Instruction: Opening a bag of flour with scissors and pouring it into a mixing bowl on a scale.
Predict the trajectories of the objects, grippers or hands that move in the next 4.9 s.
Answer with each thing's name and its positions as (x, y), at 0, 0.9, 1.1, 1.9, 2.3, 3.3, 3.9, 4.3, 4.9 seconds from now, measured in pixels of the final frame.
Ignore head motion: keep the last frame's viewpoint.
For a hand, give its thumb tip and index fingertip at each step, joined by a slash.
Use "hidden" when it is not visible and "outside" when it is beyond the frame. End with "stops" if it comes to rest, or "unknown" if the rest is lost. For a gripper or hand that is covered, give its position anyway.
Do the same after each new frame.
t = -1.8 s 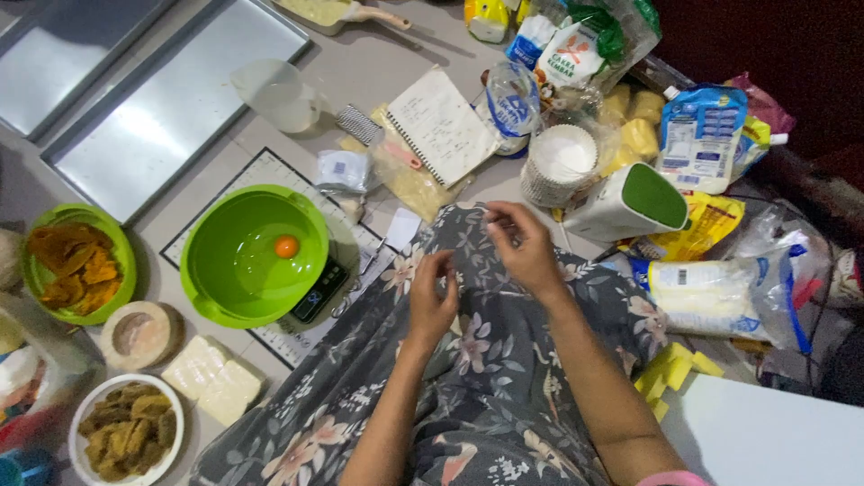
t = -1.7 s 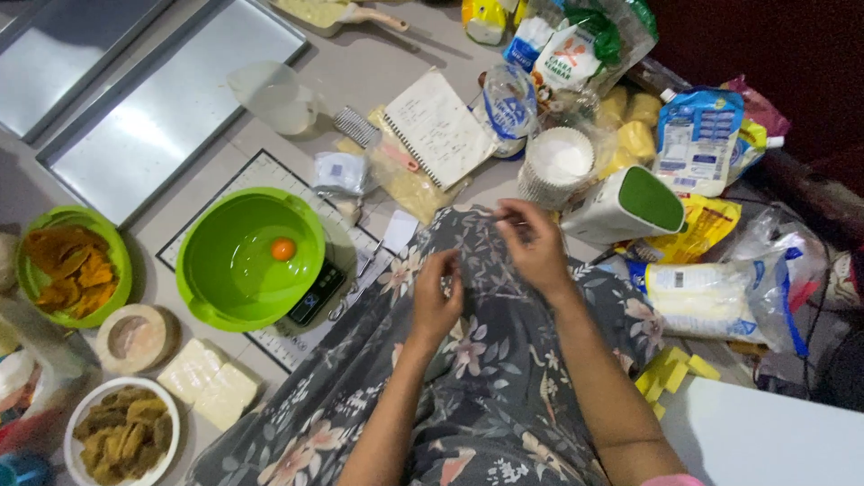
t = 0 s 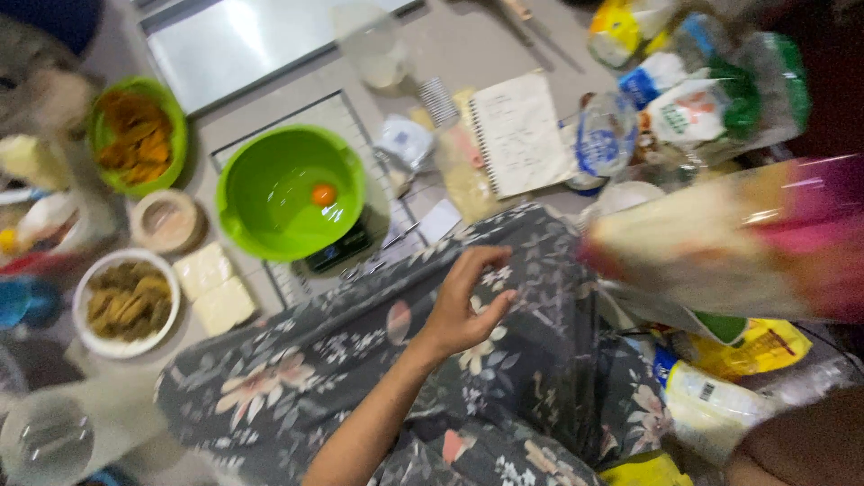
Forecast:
magenta-topped ingredient bag: (722, 243) (240, 373) (255, 366) (235, 333) (227, 329) (210, 333) (212, 342) (218, 330) (242, 329)
left hand: (512, 293)/(507, 251) (264, 369)/(250, 373) (271, 363)/(267, 363) (377, 356)/(383, 349) (256, 342)/(230, 325) (223, 346)/(204, 324) (140, 446)/(147, 440) (144, 452)/(149, 445) (254, 341)/(230, 313)
right hand: (766, 301)/(761, 278) (312, 332)/(303, 336) (327, 331)/(320, 332) (303, 297)/(299, 300) (307, 298)/(296, 298) (297, 296)/(287, 299) (286, 302)/(280, 305) (295, 301)/(288, 301) (449, 209)/(472, 188)

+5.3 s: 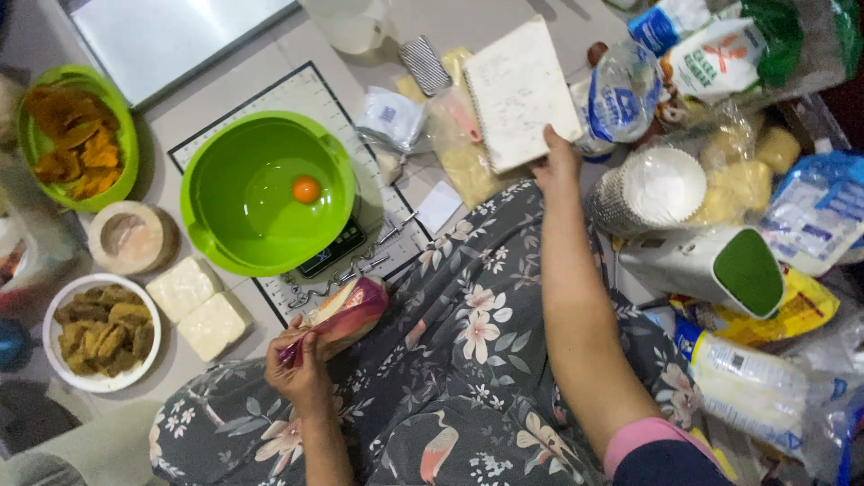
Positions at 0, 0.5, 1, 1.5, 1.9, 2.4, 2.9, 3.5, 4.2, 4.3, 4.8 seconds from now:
magenta-topped ingredient bag: (340, 316) (396, 293) (397, 292) (409, 289) (405, 291) (404, 292) (408, 293) (405, 292) (399, 298) (392, 298) (333, 309)
spiral notebook: (521, 93) (447, 88) (485, 94) (474, 91) stops
black-handled scissors: hidden hidden hidden hidden hidden hidden hidden hidden hidden (670, 333) (418, 295)
left hand: (316, 331)/(307, 339) (377, 303)/(368, 311) (375, 297)/(366, 307) (387, 289)/(378, 298) (381, 291)/(371, 300) (383, 294)/(372, 304) (388, 298)/(379, 309) (385, 302)/(374, 306) (379, 306)/(369, 302) (377, 308)/(366, 304) (306, 324)/(300, 326)
right hand: (550, 131)/(551, 130) (491, 134)/(495, 115) (533, 143)/(556, 129) (649, 293)/(651, 294) (658, 293)/(660, 296) (674, 307)/(694, 309) (674, 308)/(694, 299) (763, 333)/(765, 336) unknown

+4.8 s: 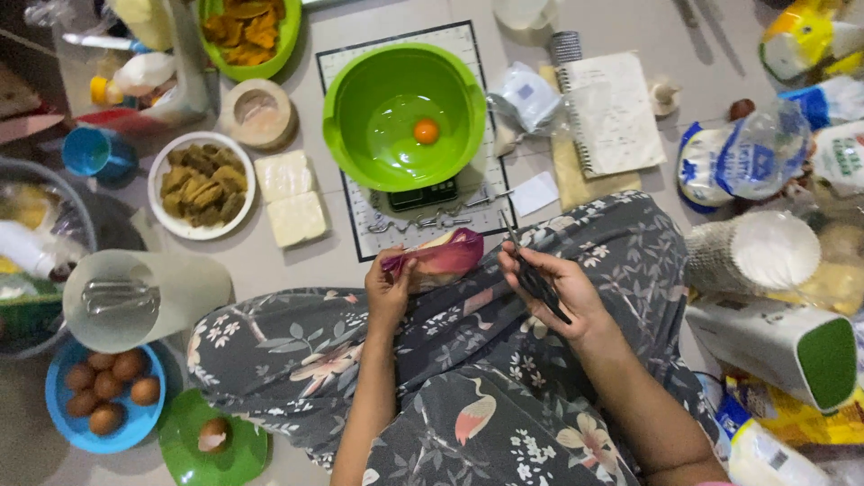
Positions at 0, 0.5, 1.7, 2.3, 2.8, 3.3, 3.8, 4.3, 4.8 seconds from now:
magenta-topped ingredient bag: (440, 257) (437, 255) (449, 234) (430, 261) (430, 261) (430, 261) (430, 261) (434, 259) (439, 257)
black-handled scissors: (532, 274) (504, 265) (526, 226) (511, 239) (500, 240) (501, 242) (490, 238) (488, 241) (532, 205)
left hand: (416, 260)/(410, 258) (403, 260)/(386, 261) (437, 240)/(435, 221) (456, 229)/(463, 226) (466, 227)/(464, 230) (471, 235)/(468, 235) (453, 237)/(449, 222) (417, 268)/(415, 264) (426, 266)/(422, 262)
right hand: (531, 254)/(511, 246) (504, 288)/(494, 263) (537, 258)/(528, 217) (520, 260)/(504, 216) (511, 267)/(500, 222) (514, 257)/(486, 221) (503, 246)/(473, 222) (507, 248)/(473, 230) (544, 230)/(554, 203)

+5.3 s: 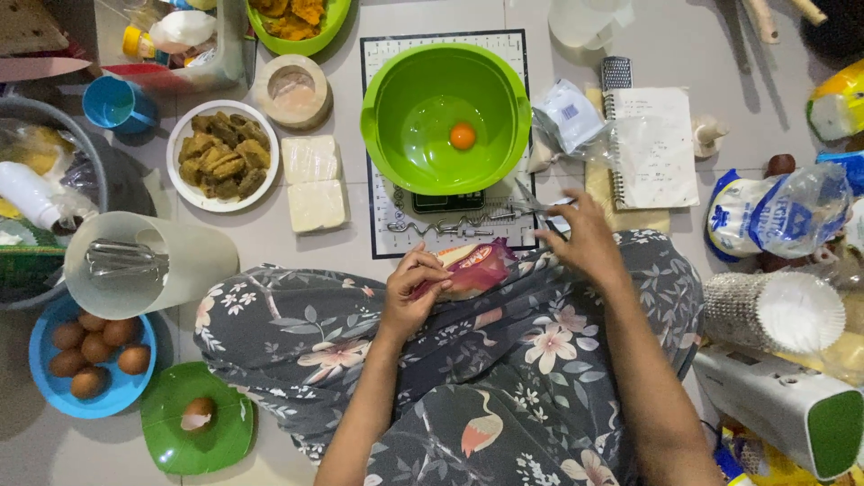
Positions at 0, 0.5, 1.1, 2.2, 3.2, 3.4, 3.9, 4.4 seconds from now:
magenta-topped ingredient bag: (471, 269) (470, 270) (485, 297) (597, 194) (585, 159) stops
black-handled scissors: (548, 216) (549, 243) stops
left hand: (452, 280)/(451, 276) (453, 280)/(450, 276) (479, 304)/(482, 304) (592, 271)/(524, 191) (537, 172)/(519, 161) (531, 169)/(520, 160) (516, 162)/(513, 164) (498, 169)/(511, 155)
right hand: (543, 241)/(549, 222) (516, 257)/(521, 257) (530, 239)/(500, 243) (624, 241)/(601, 211) (595, 200)/(630, 178) (592, 195)/(635, 175) (582, 195)/(637, 178) (583, 197)/(638, 182)

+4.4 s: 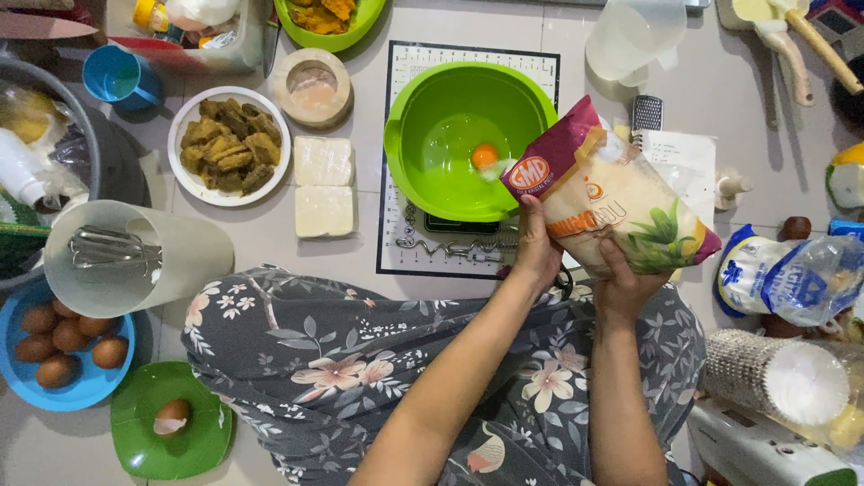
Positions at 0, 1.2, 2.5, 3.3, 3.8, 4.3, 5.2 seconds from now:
magenta-topped ingredient bag: (610, 194) (612, 192) (607, 195) (610, 192) (599, 193) (611, 201) (462, 305)
left hand: (521, 193)/(534, 177) (541, 196)/(532, 177) (525, 192)/(530, 180) (598, 213)/(538, 174) (613, 234)/(558, 173) (609, 249)/(559, 195) (452, 317)/(443, 276)
right hand: (607, 234)/(667, 226) (621, 238)/(651, 220) (607, 239)/(657, 225) (624, 239)/(632, 220) (614, 236)/(603, 219) (619, 249)/(587, 227) (488, 223)/(504, 209)

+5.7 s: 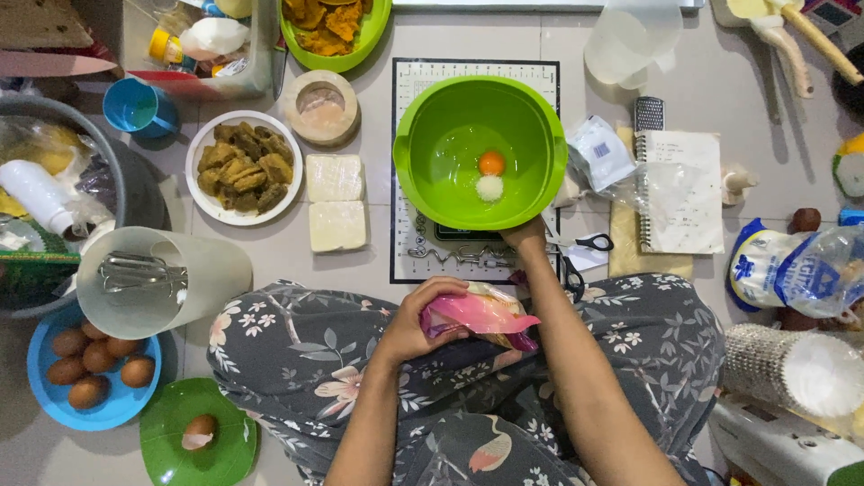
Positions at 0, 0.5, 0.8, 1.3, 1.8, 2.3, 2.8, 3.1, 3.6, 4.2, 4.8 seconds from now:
magenta-topped ingredient bag: (479, 316) (479, 313) (480, 315) (480, 316) (478, 317) (471, 320) (467, 319) (485, 323) outside outside outside
left hand: (470, 335)/(467, 293) (470, 331)/(467, 291) (471, 333)/(468, 294) (470, 336)/(468, 296) (469, 337)/(466, 294) (473, 338)/(468, 294) (471, 336)/(468, 315) (472, 332)/(471, 325) (582, 344)/(591, 321) (610, 311)/(616, 297) (615, 308)/(622, 293)
right hand: (480, 217)/(498, 202) (504, 253)/(516, 239) (521, 262)/(531, 247) (493, 221)/(504, 208) (506, 228)/(515, 216) (491, 361)/(485, 321) (493, 328)/(495, 320) (503, 328)/(505, 327) outside outside outside

